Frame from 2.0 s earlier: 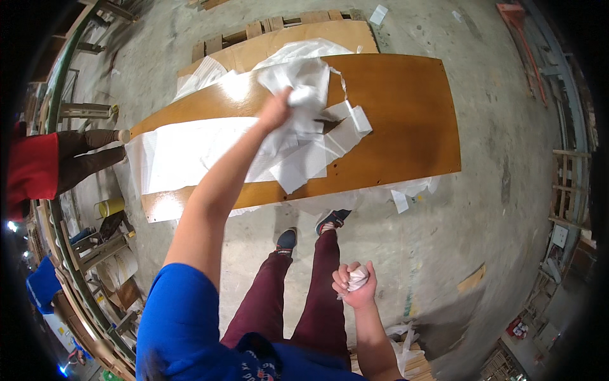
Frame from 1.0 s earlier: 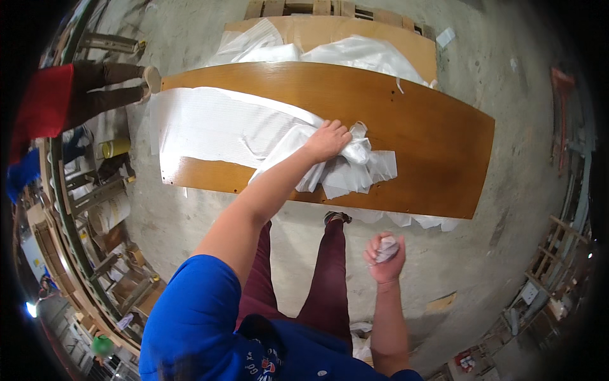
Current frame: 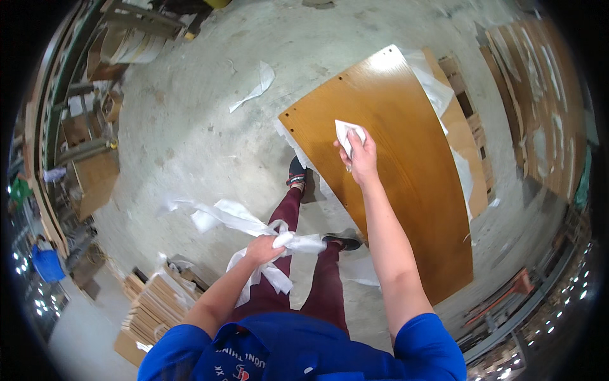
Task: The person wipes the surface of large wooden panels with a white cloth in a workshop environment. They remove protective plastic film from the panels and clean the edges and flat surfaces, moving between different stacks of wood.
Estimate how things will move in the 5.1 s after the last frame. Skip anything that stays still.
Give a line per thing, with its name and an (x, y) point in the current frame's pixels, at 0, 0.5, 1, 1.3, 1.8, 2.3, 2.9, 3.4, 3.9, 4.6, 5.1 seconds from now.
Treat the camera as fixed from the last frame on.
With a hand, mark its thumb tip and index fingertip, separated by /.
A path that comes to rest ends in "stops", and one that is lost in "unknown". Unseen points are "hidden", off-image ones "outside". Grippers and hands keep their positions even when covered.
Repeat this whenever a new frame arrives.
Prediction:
white foam wrapping sheets: (262, 238) (270, 220) (251, 230) (251, 230) (248, 248) (249, 255) (251, 259) (262, 262) (277, 280) (288, 312) (292, 316)
small white glue piping bag: (348, 135) (404, 65) (402, 63) (401, 61) (369, 77) (355, 87) (309, 114) (301, 121) (304, 121) (318, 134) (351, 187)
left hand: (280, 252)/(275, 241) (265, 244)/(262, 237) (247, 251)/(240, 249) (244, 250)/(240, 250) (247, 254)/(243, 252) (251, 260)/(248, 248) (249, 255)/(249, 250) (259, 254)/(257, 253) (271, 267)/(273, 270) (282, 299)/(277, 293) (289, 300)/(286, 299)
right hand: (352, 129)/(345, 129) (409, 57)/(406, 60) (404, 52)/(408, 59) (402, 51)/(406, 57) (372, 68)/(374, 73) (356, 77)/(359, 84) (310, 104)/(314, 107) (301, 112)/(305, 114) (299, 114)/(306, 113) (313, 129)/(320, 126) (349, 181)/(352, 178)

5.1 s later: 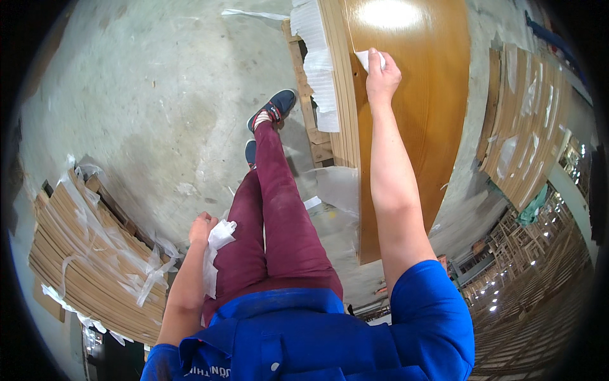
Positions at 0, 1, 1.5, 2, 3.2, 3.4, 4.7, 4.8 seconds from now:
white foam wrapping sheets: (217, 243) (217, 259) (225, 265) (221, 265) (213, 258) (212, 262) (241, 257) (243, 259)
small white glue piping bag: (368, 60) (372, 111) (371, 171) (369, 169) (364, 228) (362, 231) (358, 260) (357, 262)
left hand: (215, 219)/(210, 217) (219, 240)/(212, 238) (226, 246)/(221, 243) (224, 246)/(220, 243) (220, 241)/(218, 237) (220, 243)/(216, 237) (258, 248)/(258, 246) (260, 252)/(258, 251)
right hand: (373, 48)/(372, 52) (378, 105)/(377, 105) (376, 165)/(374, 163) (374, 166)/(372, 163) (369, 226)/(367, 224) (367, 229)/(365, 227) (363, 260)/(361, 258) (362, 261)/(360, 259)

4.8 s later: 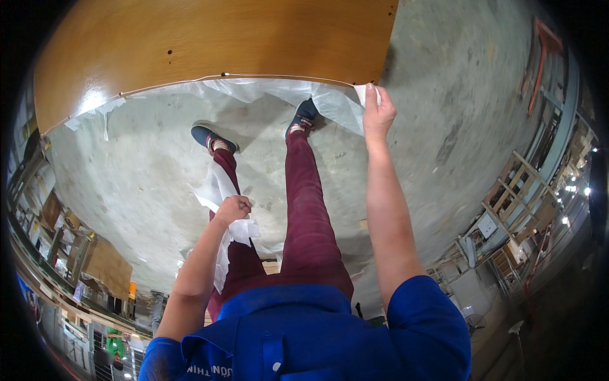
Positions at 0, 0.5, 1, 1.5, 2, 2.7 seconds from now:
white foam wrapping sheets: (230, 229) (247, 209) (295, 191) (301, 172) (302, 161) (288, 182)
small white glue piping bag: (365, 94) (376, 95) (382, 89) (399, 46) (399, 21) outside
translucent plastic film: (295, 94) (295, 94) (295, 94) (290, 98) (263, 92) (285, 103)
left hand: (247, 207)/(249, 207) (263, 172)/(255, 171) (331, 142)/(336, 109) (315, 112)/(307, 110) (295, 103)/(282, 92) (292, 132)/(284, 124)
right hand: (369, 85)/(369, 86) (381, 86)/(380, 88) (386, 80)/(386, 82) (404, 37)/(402, 41) (403, 11)/(401, 15) outside

